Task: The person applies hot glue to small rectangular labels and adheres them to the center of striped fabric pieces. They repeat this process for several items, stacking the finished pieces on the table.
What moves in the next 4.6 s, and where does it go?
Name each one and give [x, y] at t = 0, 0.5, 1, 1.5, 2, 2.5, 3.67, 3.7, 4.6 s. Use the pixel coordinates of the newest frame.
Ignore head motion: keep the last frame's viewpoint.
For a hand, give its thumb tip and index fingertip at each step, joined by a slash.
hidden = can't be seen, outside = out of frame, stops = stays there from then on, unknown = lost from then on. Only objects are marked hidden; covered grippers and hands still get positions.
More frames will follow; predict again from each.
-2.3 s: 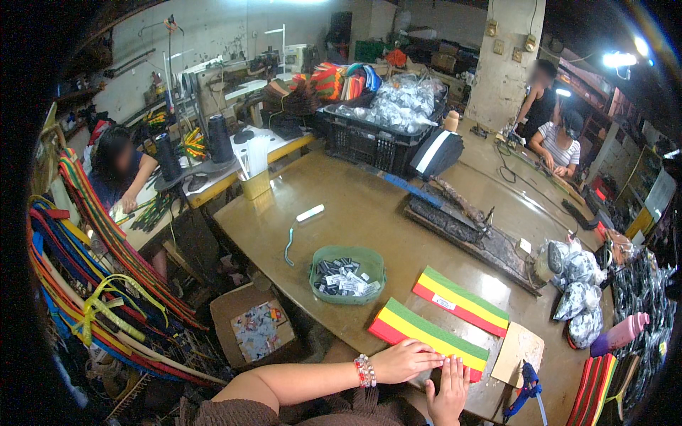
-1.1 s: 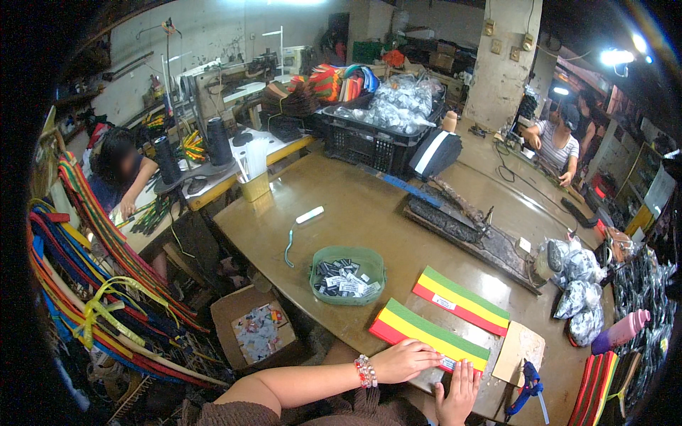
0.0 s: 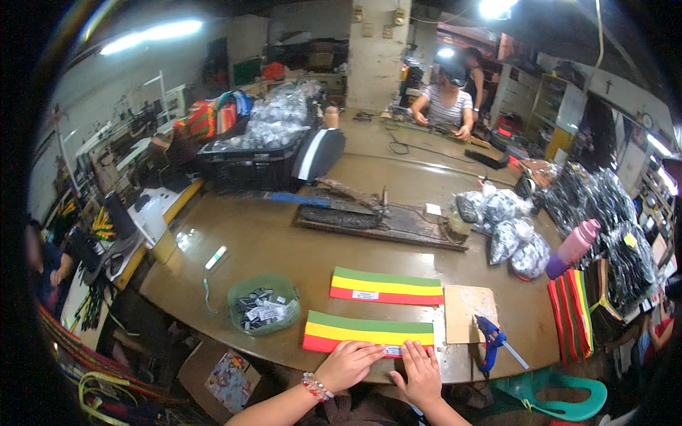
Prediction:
left hand: [367, 366]/[385, 352] [373, 365]/[389, 351] outside outside outside outside unknown

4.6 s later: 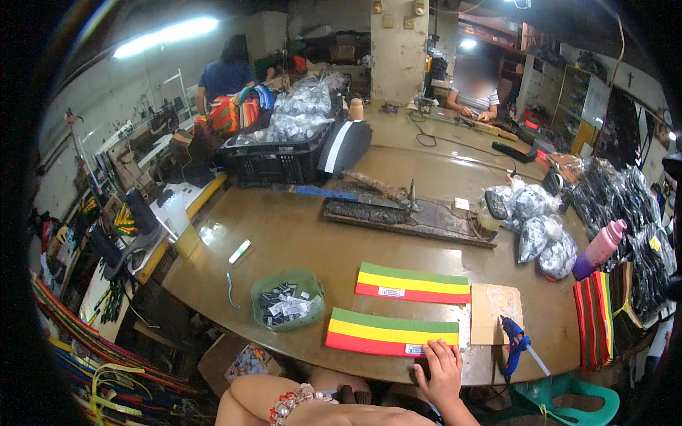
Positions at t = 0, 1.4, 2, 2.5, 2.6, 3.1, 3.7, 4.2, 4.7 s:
left hand: outside [286, 288]/[284, 285] [286, 287]/[283, 287] [272, 279]/[277, 278] [275, 280]/[279, 277] [352, 321]/[358, 313] [411, 367]/[418, 361] [412, 369]/[420, 362] unknown

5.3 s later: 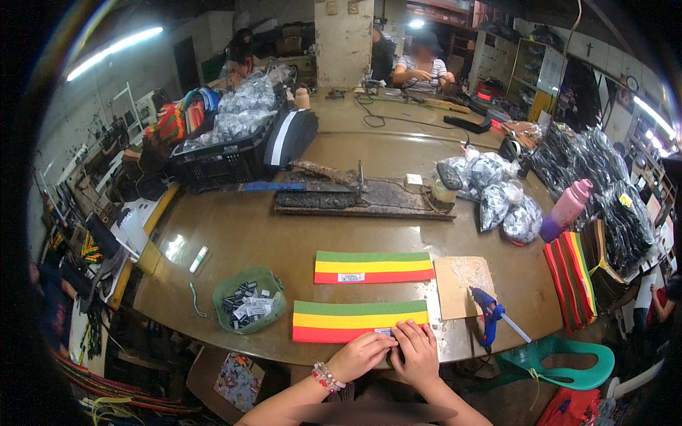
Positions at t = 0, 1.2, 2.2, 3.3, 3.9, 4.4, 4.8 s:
green, yellow and red striped fabric piece: [360, 322] [360, 322] [360, 322] [360, 322] [362, 319] [380, 313] [383, 312]
white printed rectangular label: [384, 331] [384, 331] [384, 331] [384, 331] [384, 331] [397, 307] [398, 303]
blue hot glue gun: [489, 310] [502, 283] [446, 347] [488, 311] stops
small black label: hidden [395, 339] [394, 326] [388, 386] [396, 359] [378, 355] [370, 351]
left hand: [386, 352]/[395, 343] [389, 339]/[394, 333] [385, 325]/[391, 320] [384, 384]/[395, 383] [327, 343]/[333, 328] [347, 357]/[353, 346] [359, 364]/[365, 349]
right hand: [394, 350]/[396, 329] [493, 292]/[504, 287] [439, 362]/[454, 350] [388, 391]/[382, 384] [398, 361]/[394, 361] [379, 358]/[376, 357] [375, 355]/[367, 354]

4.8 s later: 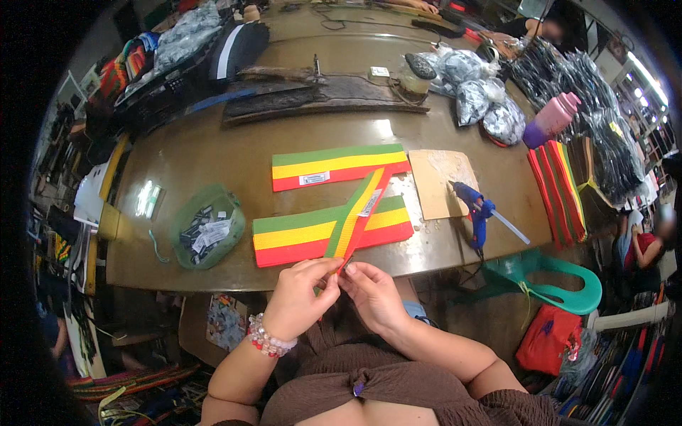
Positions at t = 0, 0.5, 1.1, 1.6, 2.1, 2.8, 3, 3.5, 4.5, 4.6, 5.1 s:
green, yellow and red striped fabric piece: [355, 215] [345, 216] [361, 217] [358, 220] [366, 224] [369, 231] [367, 234] [331, 159] [336, 166] stops
white printed rectangular label: [371, 202] hidden hidden hidden hidden hidden hidden hidden [361, 172] stops
stack of striped fabric pieces: [328, 232] [328, 232] [328, 232] [328, 232] [328, 232] [328, 232] [328, 232] [328, 232] [341, 229] stops
left hand: [335, 281]/[339, 262] [322, 274]/[326, 258] [310, 273]/[302, 261] [299, 284]/[298, 271] [299, 289]/[298, 278] [294, 289]/[297, 280] [296, 285]/[299, 276] [254, 180]/[263, 168] [282, 241]/[284, 213] [282, 240]/[284, 213] [284, 234]/[288, 212]
right hand: [352, 268]/[342, 267] [330, 264]/[321, 264] [313, 253]/[316, 251] [302, 263]/[306, 260] [307, 266]/[312, 261] [308, 272]/[312, 271] [314, 279]/[315, 274] [387, 161]/[383, 147] [393, 236]/[399, 213] [390, 236]/[402, 209] [375, 240]/[393, 203]

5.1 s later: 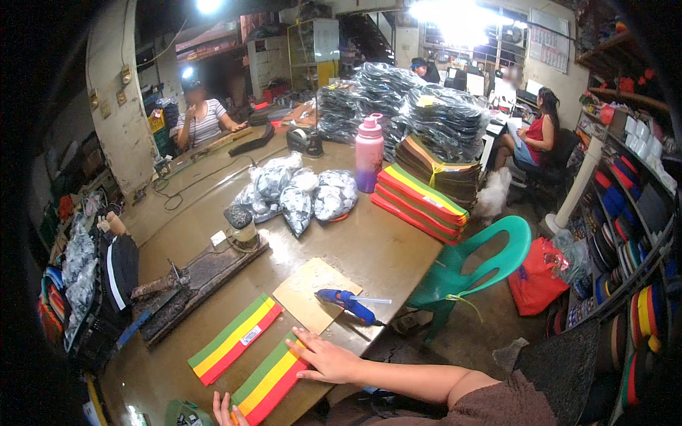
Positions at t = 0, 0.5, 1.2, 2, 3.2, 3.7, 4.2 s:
blue hot glue gun: [345, 301] [345, 301] [345, 301] [327, 280] [349, 278] [348, 291] [348, 291]
white printed rectangular label: hidden hidden hidden hidden outside outside [217, 400]
left hand: [237, 408]/[228, 393] [237, 406]/[230, 394] [257, 424]/[228, 409] [244, 420]/[227, 409] outside outside [207, 412]/[207, 413]
right hand: [298, 373]/[289, 339] [294, 368]/[289, 339] [372, 333]/[380, 329] [336, 289]/[353, 275] [341, 289]/[348, 281] [355, 361]/[354, 344] [272, 390]/[267, 383]

